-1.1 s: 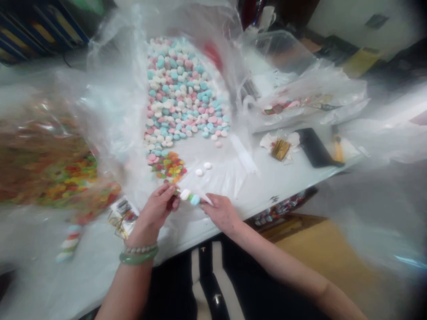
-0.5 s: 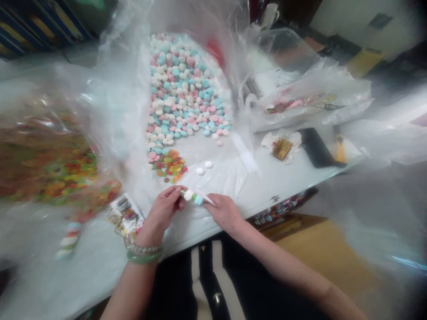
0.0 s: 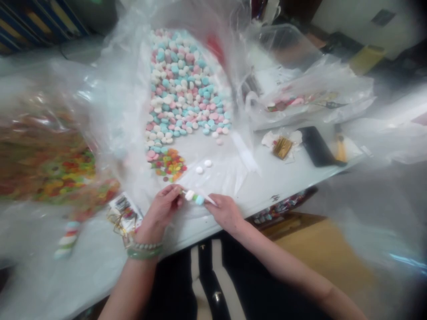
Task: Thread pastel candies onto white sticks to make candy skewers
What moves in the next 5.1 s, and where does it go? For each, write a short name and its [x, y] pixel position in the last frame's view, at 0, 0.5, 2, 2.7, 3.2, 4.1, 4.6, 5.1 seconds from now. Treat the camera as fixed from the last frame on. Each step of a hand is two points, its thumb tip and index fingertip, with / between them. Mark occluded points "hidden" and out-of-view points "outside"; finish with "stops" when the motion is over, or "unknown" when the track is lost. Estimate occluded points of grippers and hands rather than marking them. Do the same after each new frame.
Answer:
candy skewer on a white stick: [196, 198] [200, 196] [199, 196] [223, 180] [226, 178] [203, 193] [195, 201] [199, 200]
spare white sticks: [210, 200] [214, 199] [209, 202] [236, 192] [241, 189] [220, 197] [209, 204] [211, 205]
white marshmallow candy: [207, 163] [207, 163] [207, 163] [207, 163] [206, 160] [179, 180] [178, 189] [185, 190]
small orange gummy candy: [183, 191] [190, 190] [187, 193] [217, 172] [223, 169] [194, 186] [184, 196] [188, 196]
left hand: [182, 188]/[182, 190] [187, 189]/[191, 188] [161, 192]/[162, 191] [191, 176]/[197, 176] [203, 163]/[205, 164] [181, 179]/[180, 175] [177, 186]/[180, 185] [183, 190]/[186, 187]
right hand: [207, 204]/[206, 210] [209, 203]/[208, 210] [199, 210]/[205, 208] [222, 193]/[225, 193] [227, 190]/[231, 190] [213, 204]/[213, 206] [206, 209]/[204, 213] [208, 208]/[205, 214]

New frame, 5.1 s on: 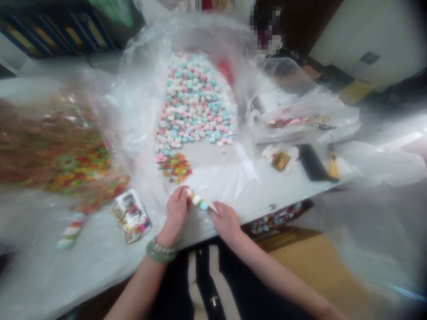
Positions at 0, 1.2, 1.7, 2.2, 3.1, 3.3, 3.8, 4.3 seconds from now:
candy skewer on a white stick: [200, 203] [200, 201] [201, 201] [202, 198] [134, 231] [104, 236] [74, 239] [74, 239]
spare white sticks: [213, 207] [214, 205] [214, 205] [208, 201] [147, 233] [112, 236] [93, 259] [158, 219]
right hand: [210, 209]/[206, 215] [211, 208]/[209, 214] [212, 208]/[209, 212] [209, 206]/[206, 211] [134, 249]/[141, 244] [100, 260]/[103, 254] [90, 281]/[83, 286] [143, 230]/[145, 231]

